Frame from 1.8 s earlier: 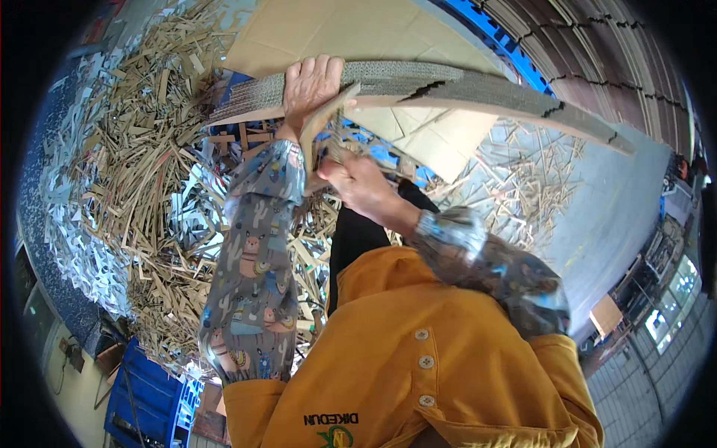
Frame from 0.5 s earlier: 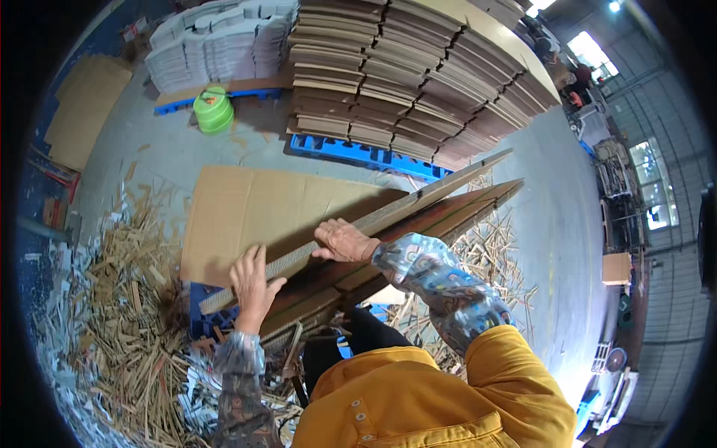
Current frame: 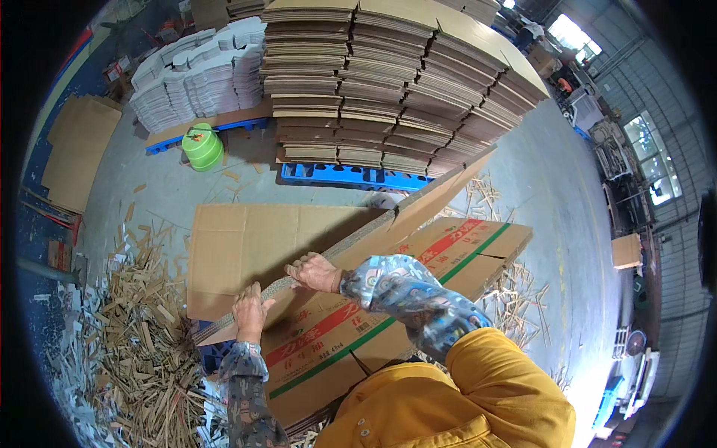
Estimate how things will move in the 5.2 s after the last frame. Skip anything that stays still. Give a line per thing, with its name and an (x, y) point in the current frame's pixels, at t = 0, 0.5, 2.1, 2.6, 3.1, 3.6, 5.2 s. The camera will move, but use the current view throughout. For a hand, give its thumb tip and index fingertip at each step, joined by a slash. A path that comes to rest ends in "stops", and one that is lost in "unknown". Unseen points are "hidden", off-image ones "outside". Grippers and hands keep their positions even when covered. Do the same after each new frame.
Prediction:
stack of flat die-cut cardboard sheets: (353, 246) (344, 248) (347, 324) (333, 316) (320, 298) (298, 304) (322, 319)
bunch of wide cardboard trim strips: hidden hidden (331, 354) (333, 324) (329, 348) (318, 351) (204, 423)
left hand: (274, 304)/(258, 285) (270, 304)/(256, 294) (309, 394)/(293, 373) (301, 352)/(284, 334) (290, 345)/(283, 338) (263, 342)/(260, 332) (203, 413)/(201, 414)
right hand: (298, 291)/(295, 272) (293, 276)/(295, 267) (382, 327)/(386, 310) (357, 284)/(365, 278) (343, 260)/(353, 257) (344, 250)/(350, 246) (367, 245)/(371, 241)

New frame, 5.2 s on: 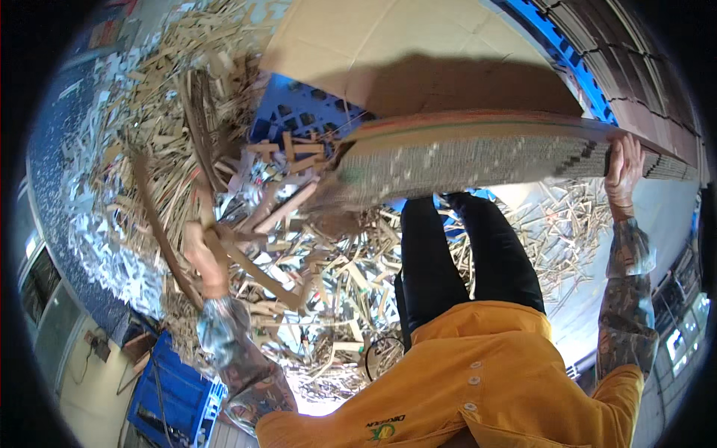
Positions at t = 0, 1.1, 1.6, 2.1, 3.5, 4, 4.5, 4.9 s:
stack of flat die-cut cardboard sheets: (482, 155) (512, 123) (590, 122) (644, 159) (645, 166) (646, 173) (575, 127) (593, 110)
left hand: (222, 223)/(219, 223) (324, 103)/(319, 85) (565, 138)/(584, 76) (595, 150)/(619, 115) (601, 155)/(620, 131) (605, 170)/(621, 148) (558, 176)/(545, 171) (533, 167)/(539, 148)
right hand: (617, 141)/(611, 136) (572, 167)/(597, 110) (557, 135)/(582, 85) (679, 184)/(687, 182) (684, 177)/(682, 168) (668, 193)/(673, 177) (670, 202)/(678, 187) unknown

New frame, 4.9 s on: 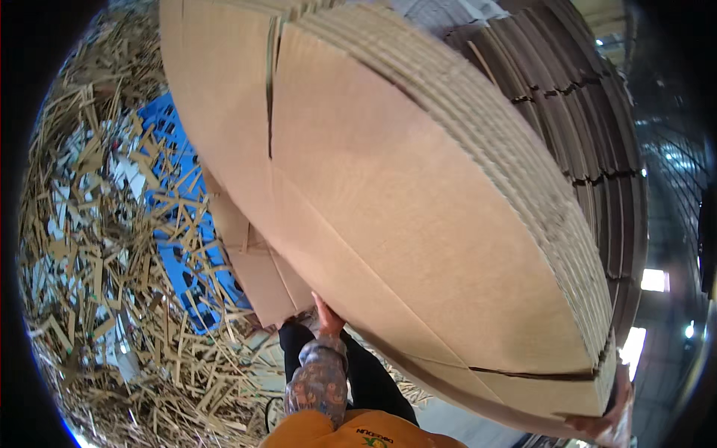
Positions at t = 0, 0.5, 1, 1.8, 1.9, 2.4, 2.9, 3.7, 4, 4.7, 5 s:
stack of flat die-cut cardboard sheets: (387, 213) (393, 190) (271, 285) (268, 251) (260, 291) (261, 352) (273, 326) (278, 354) (275, 349) (258, 323) (266, 319)
bunch of thin cardboard trim strips: hidden hidden hidden hidden hidden hidden hidden (323, 344) (323, 344) (323, 344) (260, 368)
left hand: (312, 295)/(331, 283) (231, 273)/(251, 260) (152, 278)/(154, 272) (257, 293)/(202, 278) (285, 300)/(233, 282) (270, 447)/(233, 447) (259, 445)/outside outside (240, 442)/(217, 439) (208, 356)/(186, 359) (219, 345)/(180, 356)
right hand: (567, 426)/(608, 347) (565, 289)/(562, 247) (396, 323)/(387, 320) (333, 260)/(337, 234) (253, 262)/(240, 222) (238, 220)/(259, 202) (228, 218)/(243, 201) (277, 326)/(221, 325) (278, 329)/(226, 335) (238, 328)/(214, 318) (242, 337)/(235, 342)

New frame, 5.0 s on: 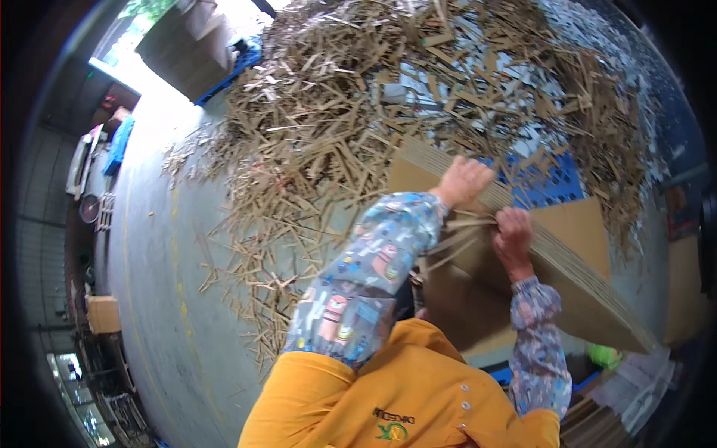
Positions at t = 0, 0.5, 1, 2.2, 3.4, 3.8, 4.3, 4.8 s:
stack of flat die-cut cardboard sheets: (504, 246) (524, 260) (521, 269) (518, 256) (512, 248) (516, 251) (539, 275) (561, 284)
bunch of thin cardboard trim strips: (470, 230) (489, 230) (476, 229) hidden hidden hidden hidden hidden
bunch of long cardboard trim strips: hidden hidden hidden hidden (549, 255) (643, 248) hidden hidden
left hand: (482, 205)/(489, 176) (473, 200)/(480, 179) (458, 205)/(468, 178) (473, 236)/(497, 184) (477, 222)/(502, 169) (492, 230)/(512, 209) (557, 283)/(572, 261) (562, 280)/(574, 242)
right hand: (499, 227)/(500, 222) (513, 231)/(530, 214) (497, 225)/(495, 216) (508, 244)/(513, 228) (500, 240)/(509, 245) (674, 224)/(664, 216) (591, 317)/(610, 289) (585, 304)/(596, 290)

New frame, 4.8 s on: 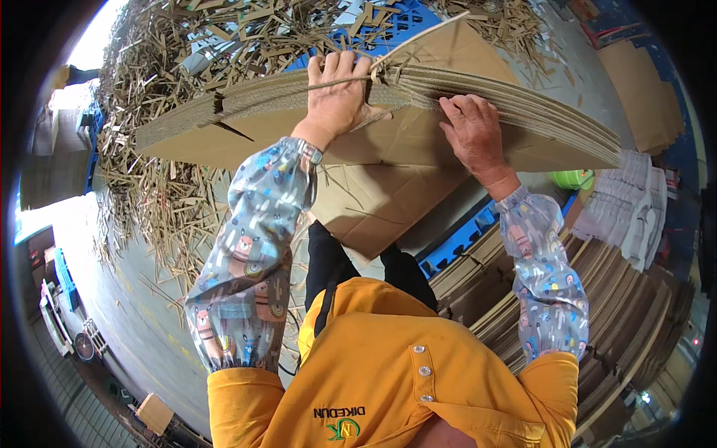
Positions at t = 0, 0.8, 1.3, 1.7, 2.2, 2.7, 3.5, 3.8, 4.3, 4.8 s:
stack of flat die-cut cardboard sheets: (381, 118) (384, 113) (380, 117) (379, 115) (377, 119) (382, 128) (365, 130) (387, 119) (423, 142) (420, 138)
bunch of thin cardboard trim strips: (398, 62) (390, 84) (396, 96) (487, 13) hidden hidden hidden hidden hidden hidden
bunch of thin cardboard trim strips: hidden hidden hidden (372, 129) (405, 87) (409, 86) (403, 118) (541, 44) hidden hidden
left hand: (384, 113)/(364, 62) (389, 115)/(371, 71) (394, 122)/(376, 86) (381, 97)/(371, 90) (396, 105)/(379, 93) (401, 104)/(382, 97) (369, 93)/(369, 86) (391, 93)/(374, 64) (368, 148)/(376, 116) (384, 153)/(392, 103)
right hand: (446, 124)/(443, 97) (406, 123)/(420, 121) (415, 133)/(422, 132) (505, 47)/(500, 40) (429, 106)/(435, 88) (423, 103)/(432, 86) (421, 102)/(420, 96) (549, 51)/(544, 55) (544, 179)/(557, 140) (511, 167)/(529, 134)

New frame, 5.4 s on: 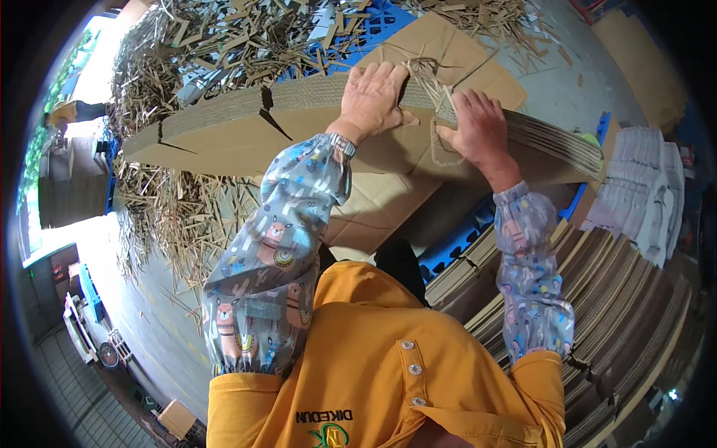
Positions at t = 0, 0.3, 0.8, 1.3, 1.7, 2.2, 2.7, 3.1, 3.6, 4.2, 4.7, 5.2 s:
stack of flat die-cut cardboard sheets: (358, 129) (363, 128) (386, 136) (363, 139) (355, 138) (340, 145) (338, 144) (352, 148) (348, 143) (344, 139) (392, 148) (406, 152)
tangled bunch of cardboard trim strips: (435, 95) (437, 96) (433, 103) (430, 120) (442, 121) (441, 134) (446, 125) (481, 131) (468, 148) (474, 153) (603, 145) hidden
left hand: (412, 119)/(401, 77) (412, 119)/(399, 78) (407, 129)/(393, 84) (410, 136)/(408, 84) (413, 146)/(415, 81) (416, 155)/(415, 86) (419, 152)/(417, 88) (418, 150)/(414, 88) (403, 148)/(416, 84) (409, 146)/(414, 92) (406, 155)/(397, 117) (403, 159)/(396, 118)
right hand: (440, 124)/(454, 102) (439, 117)/(447, 102) (437, 125)/(443, 118) (443, 132)/(447, 127) (451, 139)/(455, 135) (452, 148)/(459, 144) (451, 148)/(461, 143) (495, 134)/(508, 131) (457, 167)/(464, 143) (490, 158)/(486, 145) (575, 204)/(600, 166) (566, 212)/(582, 203)

